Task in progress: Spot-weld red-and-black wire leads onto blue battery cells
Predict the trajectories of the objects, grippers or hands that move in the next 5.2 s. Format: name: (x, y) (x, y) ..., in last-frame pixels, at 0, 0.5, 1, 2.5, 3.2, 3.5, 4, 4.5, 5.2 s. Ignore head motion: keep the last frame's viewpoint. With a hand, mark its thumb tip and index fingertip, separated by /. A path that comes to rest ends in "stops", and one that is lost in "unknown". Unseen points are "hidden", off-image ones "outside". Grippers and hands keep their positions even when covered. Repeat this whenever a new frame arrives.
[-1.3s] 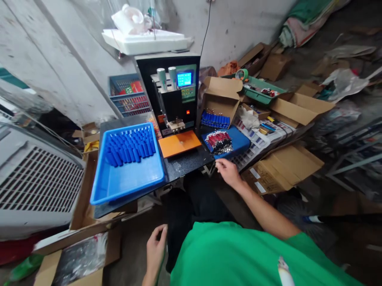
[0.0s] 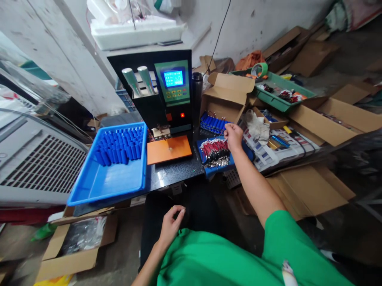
red-and-black wire lead: (226, 135) (212, 148) (179, 169) (163, 186) (177, 183) (183, 180) (187, 161) (174, 146) (170, 144)
blue battery cell: hidden hidden hidden hidden hidden (120, 162) (149, 155) (166, 148) (166, 147)
left hand: (185, 209)/(185, 210) (193, 172)/(192, 167) (177, 175)/(179, 177) (165, 187)/(166, 191) (125, 165)/(121, 163) (126, 166)/(120, 162) (156, 156)/(153, 155) (170, 150)/(169, 150) (169, 150)/(170, 150)
right hand: (225, 124)/(226, 126) (214, 136)/(218, 140) (181, 162)/(185, 164) (164, 185)/(166, 187) (174, 181)/(176, 182) (180, 176)/(181, 177) (186, 157)/(187, 158) (172, 141)/(175, 143) (168, 141)/(169, 144)

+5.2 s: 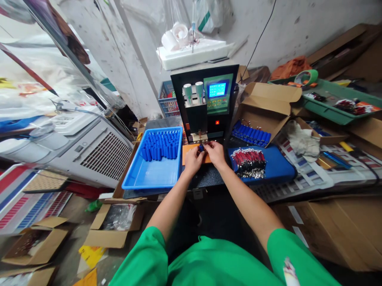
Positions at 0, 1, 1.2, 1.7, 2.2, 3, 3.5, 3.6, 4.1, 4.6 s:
left hand: (203, 151)/(203, 151) (203, 151)/(202, 151) (203, 151)/(203, 151) (203, 151)/(203, 152) (199, 152)/(199, 148) (204, 154)/(204, 156) (206, 160)/(207, 150) (205, 158)/(206, 149) (204, 151)/(204, 148) (204, 151)/(205, 146)
right hand: (204, 143)/(203, 145) (203, 144)/(202, 145) (203, 144)/(202, 145) (204, 146)/(206, 148) (207, 147)/(210, 151) (204, 153)/(206, 153) (210, 146)/(212, 149) (210, 146)/(213, 149) (209, 145)/(212, 149) (206, 143)/(209, 147)

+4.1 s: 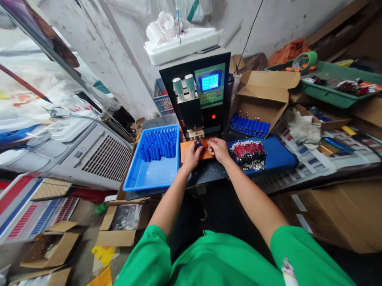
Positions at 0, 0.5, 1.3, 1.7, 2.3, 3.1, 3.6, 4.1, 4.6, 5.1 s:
red-and-black wire lead: (207, 142) (202, 142) (201, 142) (200, 141) (201, 141) (201, 141) (216, 132) (237, 113) (246, 113) hidden
blue battery cell: (198, 145) (199, 144) (198, 144) (198, 144) (198, 144) (199, 144) (215, 134) (234, 117) (244, 119) hidden
right hand: (205, 141)/(209, 144) (203, 139)/(206, 143) (199, 140)/(202, 143) (199, 140)/(202, 144) (199, 140)/(202, 144) (202, 146)/(204, 146) (214, 134)/(214, 133) (233, 119)/(234, 119) (249, 118)/(247, 116) (237, 138)/(239, 139)

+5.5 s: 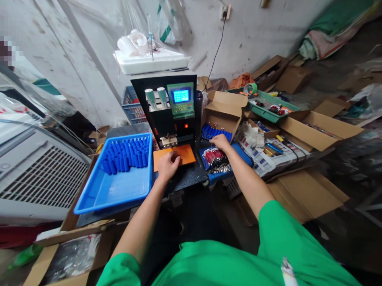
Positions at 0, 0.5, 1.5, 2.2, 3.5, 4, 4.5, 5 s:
red-and-black wire lead: (210, 143) (222, 137) (179, 173) (177, 169) (177, 151) stops
left hand: (179, 156)/(177, 153) (179, 156)/(178, 153) (181, 173)/(183, 177) (129, 176)/(127, 167) (179, 156)/(178, 154) stops
right hand: (209, 141)/(211, 143) (222, 126)/(222, 130) (179, 171)/(182, 172) (177, 163)/(181, 165) (176, 148)/(178, 151) (175, 150)/(175, 153) stops

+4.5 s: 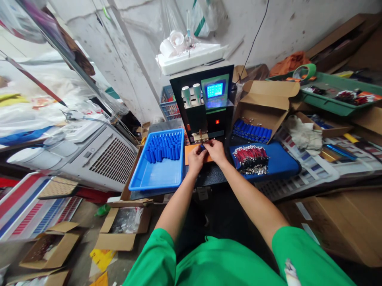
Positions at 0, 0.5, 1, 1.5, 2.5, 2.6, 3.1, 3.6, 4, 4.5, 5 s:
red-and-black wire lead: (205, 144) (204, 144) (205, 145) (208, 146) (206, 153) (205, 153) (211, 147) (211, 146) (211, 146) (209, 144) (205, 144)
left hand: (207, 149)/(207, 147) (207, 149)/(207, 147) (207, 149)/(207, 148) (200, 149)/(199, 146) (206, 154)/(205, 156) (205, 156)/(204, 155) (206, 153)/(207, 148) (205, 148)/(204, 145) stops
right hand: (204, 143)/(204, 145) (204, 143)/(204, 145) (207, 143)/(207, 145) (208, 146)/(212, 150) (207, 152)/(208, 154) (208, 150)/(210, 152) (211, 146)/(214, 149) (211, 144)/(213, 148) (211, 144)/(213, 148) (210, 143)/(211, 146) (205, 142)/(206, 145)

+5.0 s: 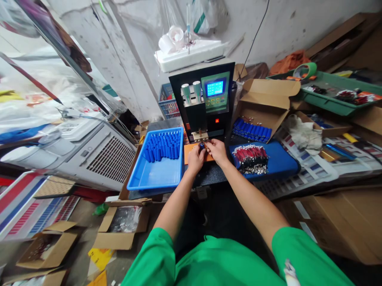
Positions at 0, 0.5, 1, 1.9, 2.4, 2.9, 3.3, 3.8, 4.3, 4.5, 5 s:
red-and-black wire lead: (205, 144) (204, 144) (204, 144) (208, 145) (210, 144) (243, 119) (244, 118) (251, 118) hidden hidden hidden
blue battery cell: (201, 146) (201, 146) (201, 146) (203, 148) (212, 145) (241, 123) (241, 123) (249, 125) hidden hidden hidden
red-and-black wire lead: hidden hidden hidden hidden hidden hidden hidden hidden hidden (244, 140) (259, 132)
right hand: (205, 142)/(206, 144) (204, 142)/(204, 145) (204, 142)/(205, 146) (213, 145)/(213, 143) (211, 145)/(210, 145) (241, 122)/(241, 121) (241, 123)/(241, 122) (249, 138)/(247, 141) (245, 142)/(241, 144) (244, 139)/(242, 140) (259, 124)/(260, 126)

